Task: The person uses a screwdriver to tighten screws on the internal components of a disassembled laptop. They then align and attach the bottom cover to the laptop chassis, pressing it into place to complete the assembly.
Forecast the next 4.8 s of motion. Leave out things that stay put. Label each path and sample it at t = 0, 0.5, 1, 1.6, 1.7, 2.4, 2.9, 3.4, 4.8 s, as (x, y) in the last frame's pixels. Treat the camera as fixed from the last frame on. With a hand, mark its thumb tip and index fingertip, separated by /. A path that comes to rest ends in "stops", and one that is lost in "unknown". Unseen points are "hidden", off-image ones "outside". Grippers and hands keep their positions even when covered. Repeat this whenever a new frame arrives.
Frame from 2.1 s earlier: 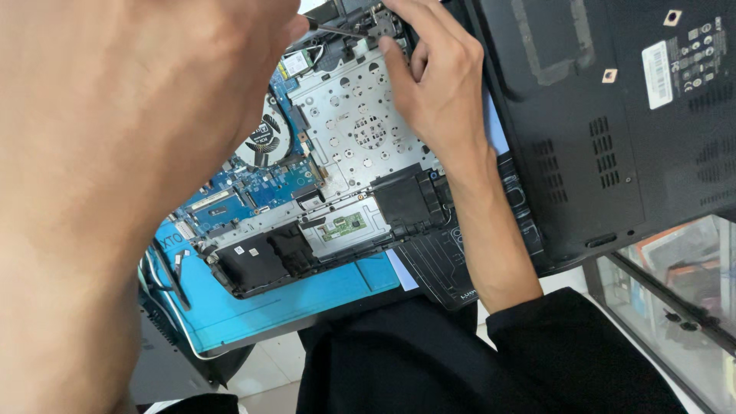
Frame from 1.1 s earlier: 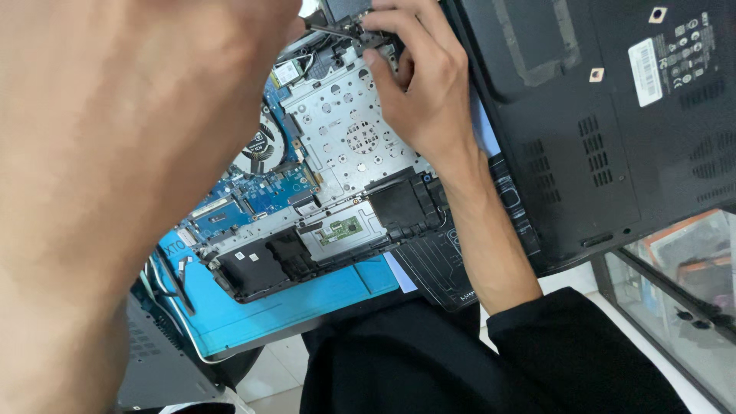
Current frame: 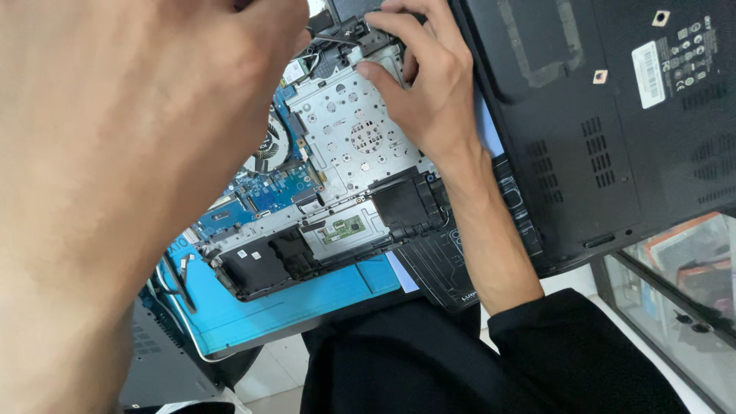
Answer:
black-handled screwdriver: (314, 36) (339, 36) hidden hidden hidden hidden hidden hidden (233, 198)
left hand: (235, 36)/(232, 21) (247, 30)/(259, 1) (248, 35)/outside (271, 51)/(232, 44) (268, 34)/(238, 30) (251, 28)/(238, 86) (271, 16)/(247, 83) (268, 32)/(261, 87) (210, 216)/(198, 206)
right hand: (364, 64)/(374, 23) (372, 58)/(383, 12) (375, 61)/(387, 3) (376, 58)/(386, 6) (375, 60)/(386, 6) (378, 58)/outside (378, 58)/outside (396, 54)/outside (327, 154)/(306, 139)

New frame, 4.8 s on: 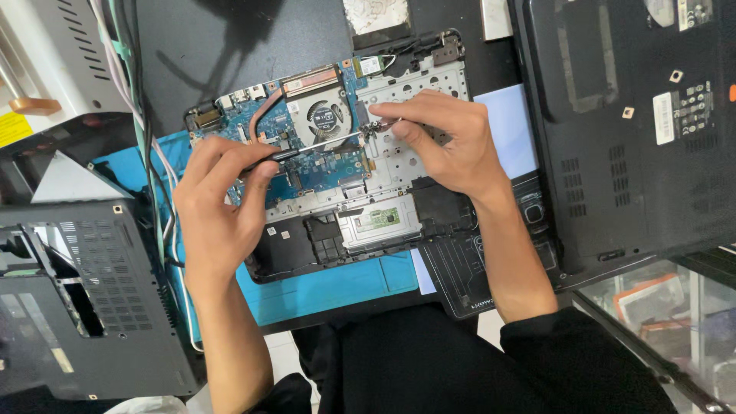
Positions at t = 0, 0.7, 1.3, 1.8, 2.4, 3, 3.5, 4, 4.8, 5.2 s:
black-handled screwdriver: (299, 151) (303, 157) (308, 155) (311, 151) (313, 149) (325, 149) (336, 151) (330, 158) (331, 36) outside
small dark screw: (375, 127) (372, 137) (367, 130) (369, 126) (369, 122) (380, 113) (390, 103) (412, 102) hidden hidden
left hand: (272, 164)/(267, 150) (276, 169)/(272, 157) (283, 168)/(278, 157) (284, 163)/(279, 158) (287, 163)/(283, 157) (303, 165)/(294, 159) (318, 170)/(313, 167) (304, 177)/(298, 174) (321, 50)/(290, 46) outside
right hand: (390, 128)/(379, 108) (383, 143)/(387, 124) (377, 135)/(379, 129) (380, 126)/(384, 120) (383, 120)/(389, 108) (391, 107)/(394, 97) (398, 96)/(402, 93) (423, 89)/(423, 85) (455, 54)/(473, 8) (438, 50)/(465, 7)

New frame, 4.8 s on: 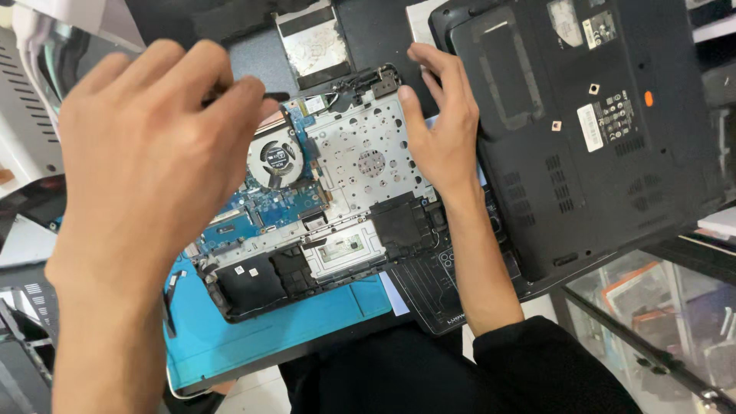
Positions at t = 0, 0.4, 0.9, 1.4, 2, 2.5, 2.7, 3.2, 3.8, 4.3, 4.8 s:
black-handled screwdriver: (276, 97) (345, 52) hidden hidden hidden hidden hidden hidden (206, 131) (189, 300) (191, 298)
black laptop bottom cover with cutouts: (25, 334) (25, 334) (25, 334) (25, 334) (25, 334) (25, 334) (25, 334) (25, 334) (25, 334) (25, 334) outside
left hand: (268, 109)/(238, 110) (307, 43)/(317, 34) (323, 1)/outside outside/(324, 7) (350, 9)/(347, 21) (354, 0)/outside (340, 18)/(349, 39) (379, 39)/(396, 42) (135, 197)/(112, 202) (170, 325)/(163, 330) (131, 371)/outside
right hand: (403, 90)/(412, 49) (390, 85)/(409, 46) (386, 81)/(402, 46) (388, 83)/(399, 50) (387, 83)/(401, 58) (394, 83)/(400, 68) (393, 84)/(402, 70) (384, 93)/(392, 69) (389, 98)/(389, 66) (389, 101)/(386, 74) (393, 105)/(389, 80)

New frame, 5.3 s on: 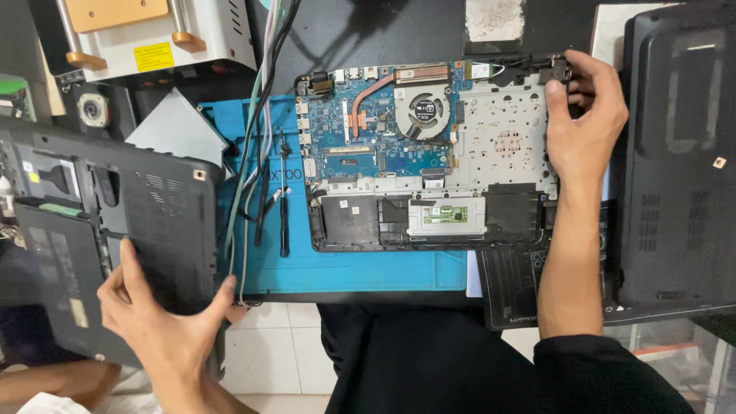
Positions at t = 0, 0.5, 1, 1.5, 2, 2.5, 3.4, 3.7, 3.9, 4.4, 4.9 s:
black laptop bottom cover with cutouts: (106, 247) (392, 223) (168, 222) (169, 227) (167, 211) stops
left hand: (232, 280)/(121, 239) (413, 345)/(421, 249) (285, 281)/(180, 237) (270, 231)/(169, 199) (282, 180)/(197, 132) (322, 67)/(318, 46) (310, 72)/(311, 66) (311, 71)/(312, 66) (310, 69)/(311, 65) (310, 72)/(313, 69) (312, 75)/(314, 72)

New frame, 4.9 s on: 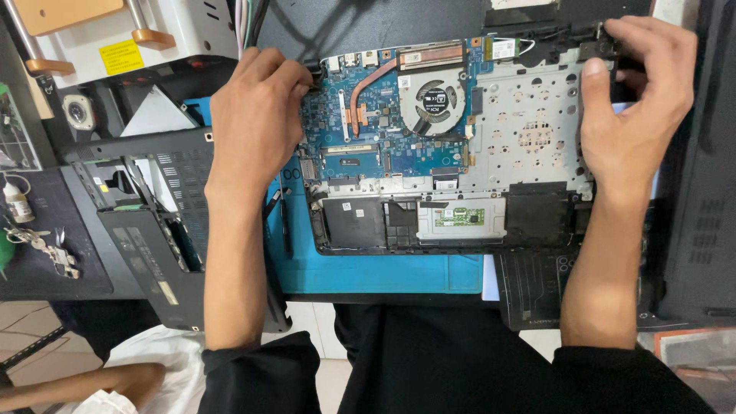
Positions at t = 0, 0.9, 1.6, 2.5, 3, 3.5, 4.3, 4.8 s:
black laptop bottom cover with cutouts: (175, 230) (175, 230) (175, 230) (175, 230) (175, 230) (175, 230) (180, 242) (170, 253)
left hand: (301, 85)/(303, 82) (301, 86)/(301, 81) (304, 86)/(300, 83) (313, 123)/(308, 95) (327, 125)/(309, 95) (329, 122)/(304, 86) (176, 334)/(173, 326) (151, 365)/(155, 337)

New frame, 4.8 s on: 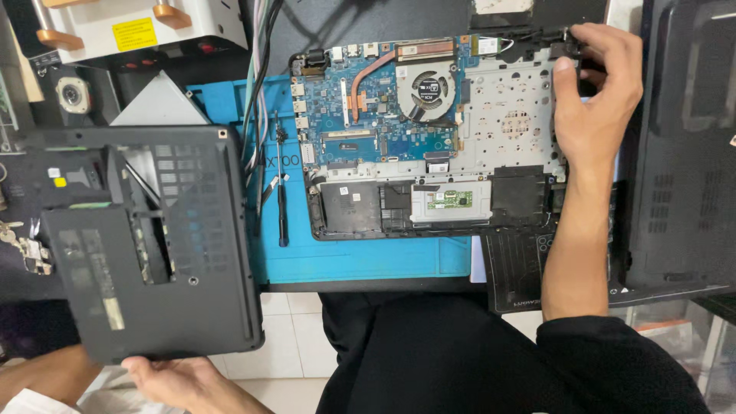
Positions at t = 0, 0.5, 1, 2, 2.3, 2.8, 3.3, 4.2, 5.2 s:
black laptop bottom cover with cutouts: (147, 244) (277, 200) (403, 157) (414, 139) (409, 138) (404, 135) (422, 130) (426, 132) (450, 140)
left hand: (128, 356)/(131, 328) (137, 302)/(152, 274) (266, 141)/(271, 130) (293, 96)/(283, 77) (284, 98)/(274, 80) (281, 97)/(270, 77) (311, 86)/(289, 68) (319, 84)/(290, 61) (207, 191)/(219, 145)
right hand: (565, 65)/(572, 39) (434, 156)/(413, 103) (558, 149)/(575, 94) (569, 121)/(595, 78) (575, 124)/(604, 80) (573, 121)/(605, 84) (574, 104)/(594, 77) (577, 102)/(593, 75) (692, 165)/(659, 148)

